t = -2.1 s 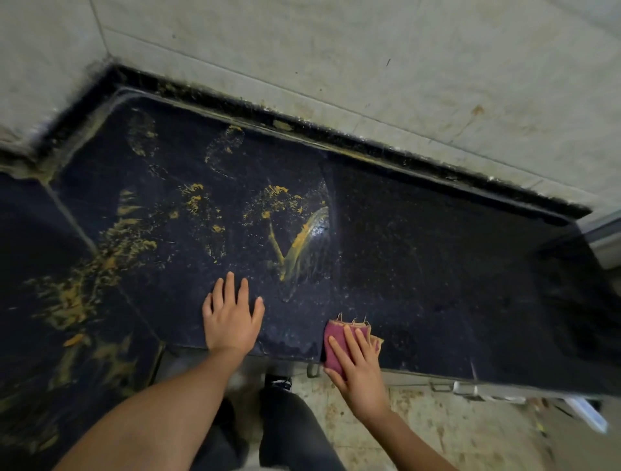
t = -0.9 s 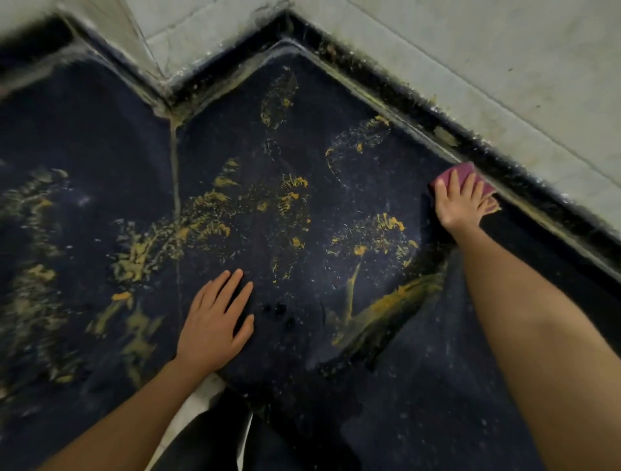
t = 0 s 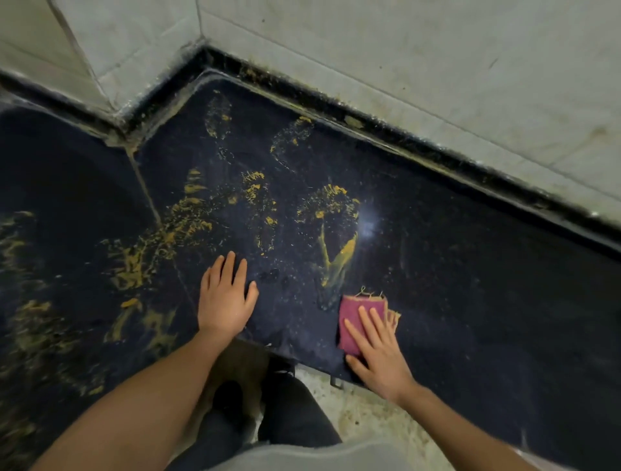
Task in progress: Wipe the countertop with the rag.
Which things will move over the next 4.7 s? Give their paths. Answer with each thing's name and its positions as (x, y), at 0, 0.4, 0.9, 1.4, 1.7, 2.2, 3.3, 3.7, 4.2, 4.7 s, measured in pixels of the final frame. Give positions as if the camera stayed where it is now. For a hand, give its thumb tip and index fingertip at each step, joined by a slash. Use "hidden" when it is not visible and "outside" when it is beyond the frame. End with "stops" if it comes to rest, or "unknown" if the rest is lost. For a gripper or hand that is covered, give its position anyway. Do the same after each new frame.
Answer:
pink cleaning rag: (364, 322) (355, 349) (385, 243) (373, 157) (358, 144) (348, 240) (380, 281) (350, 179) (321, 127) (324, 231)
left hand: (251, 280)/(239, 262) (249, 289)/(238, 268) (253, 284)/(238, 277) (251, 268)/(237, 265) (252, 269)/(237, 263) (252, 280)/(237, 272) (255, 284)/(240, 265) (251, 269)/(239, 273) (251, 271)/(238, 264) (253, 281)/(239, 276)
right hand: (346, 346)/(346, 310) (339, 372)/(339, 337) (399, 229)/(395, 218) (356, 165)/(362, 152) (342, 153)/(344, 142) (336, 258)/(328, 242) (393, 264)/(385, 250) (333, 179)/(337, 173) (308, 136)/(308, 129) (314, 250)/(306, 233)

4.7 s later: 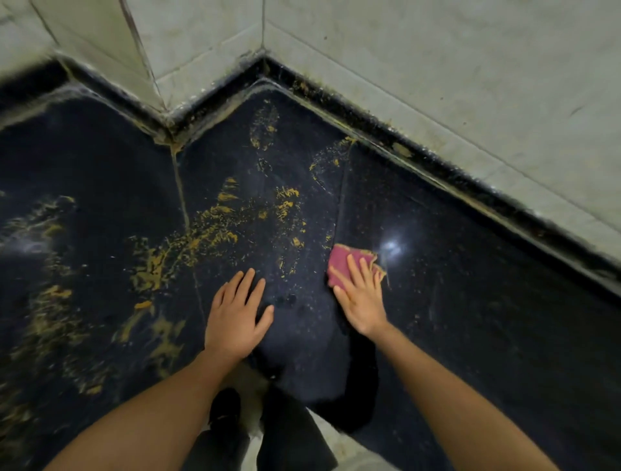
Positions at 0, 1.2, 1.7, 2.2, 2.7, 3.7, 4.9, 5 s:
pink cleaning rag: (351, 265) (395, 251) (381, 241) (463, 308) (375, 229) (319, 138) (316, 306) (310, 333)
left hand: (267, 305)/(255, 294) (269, 315)/(256, 298) (270, 299)/(254, 292) (269, 304)/(252, 293) (269, 298)/(253, 291) (268, 306)/(258, 280) (272, 312)/(261, 273) (268, 304)/(255, 271)
right hand: (337, 286)/(331, 261) (422, 258)/(441, 255) (356, 229)/(375, 218) (453, 305)/(466, 293) (351, 222)/(364, 208) (307, 133)/(319, 122) (295, 317)/(293, 283) (290, 355)/(289, 324)

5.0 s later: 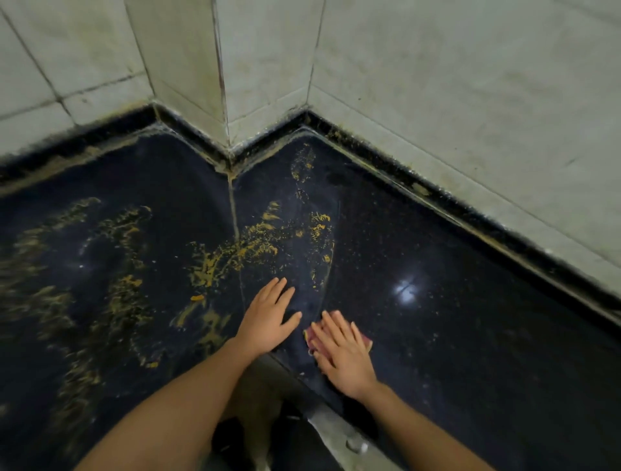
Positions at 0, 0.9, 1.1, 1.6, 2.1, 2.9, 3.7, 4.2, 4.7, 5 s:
pink cleaning rag: (336, 339) (344, 285) (384, 253) (348, 182) (298, 149) (268, 206) (254, 203) (325, 182) (344, 205) (314, 211)
left hand: (303, 305)/(291, 279) (207, 262)/(199, 239) (201, 243)/(192, 223) (216, 221)/(199, 200) (221, 220)/(199, 199) (221, 222)/(200, 201) (217, 226)/(198, 204) (217, 224)/(199, 202) (211, 221)/(200, 204) (210, 221)/(201, 204)
right hand: (317, 357)/(316, 331) (341, 278)/(348, 263) (365, 248)/(381, 236) (330, 177)/(341, 171) (289, 153)/(292, 140) (257, 220)/(253, 208) (244, 214)/(237, 194) (309, 183)/(321, 171) (336, 208)/(343, 195) (300, 210)/(312, 194)

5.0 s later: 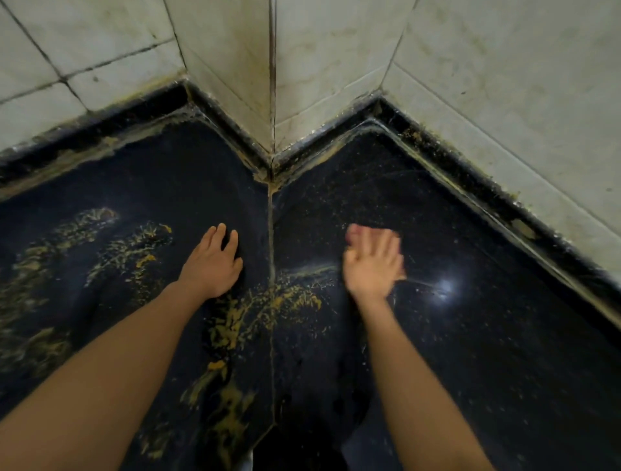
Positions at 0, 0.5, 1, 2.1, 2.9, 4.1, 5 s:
pink cleaning rag: (374, 248) (417, 274) (297, 314) (295, 365) (299, 393) (360, 343) (289, 398)
left hand: (241, 253)/(232, 224) (230, 257)/(231, 226) (228, 258)/(231, 227) (229, 260)/(232, 228) (229, 259)/(232, 228) (228, 260)/(232, 227) (238, 276)/(235, 242)
right hand: (355, 246)/(374, 224) (403, 282)/(414, 258) (279, 341)/(275, 317) (284, 369)/(268, 365) (299, 394)/(284, 384) (378, 333)/(362, 320) (276, 427)/(270, 418)

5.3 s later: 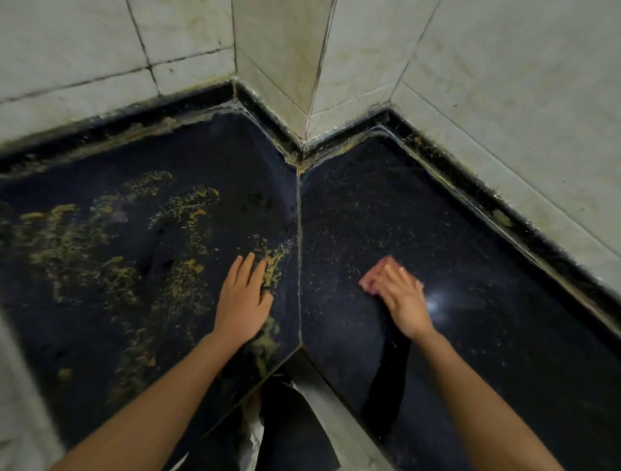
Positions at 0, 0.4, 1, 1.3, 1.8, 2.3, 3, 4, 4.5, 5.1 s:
pink cleaning rag: (384, 278) (333, 352) (318, 292) (308, 236) (294, 191) (280, 274) (268, 175) (223, 181) (218, 125) (234, 157)
left hand: (268, 282)/(260, 252) (253, 318)/(248, 282) (211, 310)/(195, 277) (169, 318)/(146, 290) (121, 397)/(92, 383) (127, 357)/(97, 334) (118, 342)/(94, 326) (123, 335)/(94, 323) (132, 332)/(94, 327) (130, 334)/(95, 326)
right hand: (377, 281)/(367, 275) (318, 377)/(312, 353) (332, 274)/(317, 270) (305, 233)/(305, 220) (286, 197)/(293, 180) (276, 285)/(275, 279) (266, 179)/(266, 162) (226, 190)/(218, 172) (217, 130)/(223, 116) (245, 167)/(235, 155)

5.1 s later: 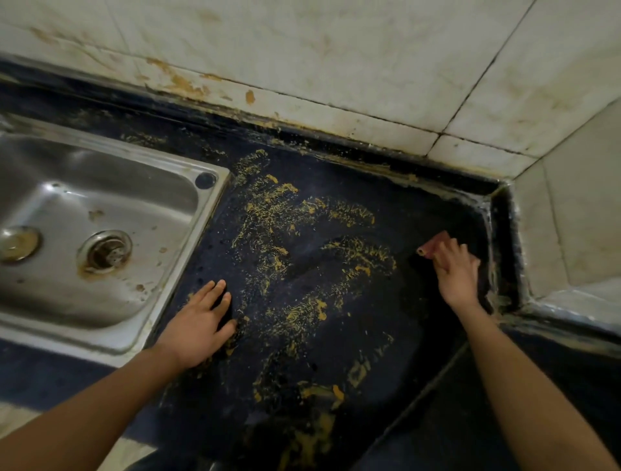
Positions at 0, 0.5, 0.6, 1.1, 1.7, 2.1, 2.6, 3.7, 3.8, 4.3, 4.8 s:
pink cleaning rag: (437, 247) (381, 370) (422, 328) outside (331, 393) (251, 444) (371, 362) (380, 277) (435, 224) (357, 216) (409, 203)
right hand: (438, 263)/(439, 245) (393, 387)/(382, 344) (429, 347)/(433, 313) outside/(258, 462) (325, 408)/(334, 374) (250, 455)/(256, 425) (367, 379)/(371, 340) (384, 261)/(380, 256) (436, 223)/(433, 211) (351, 226)/(352, 209) (406, 214)/(410, 196)

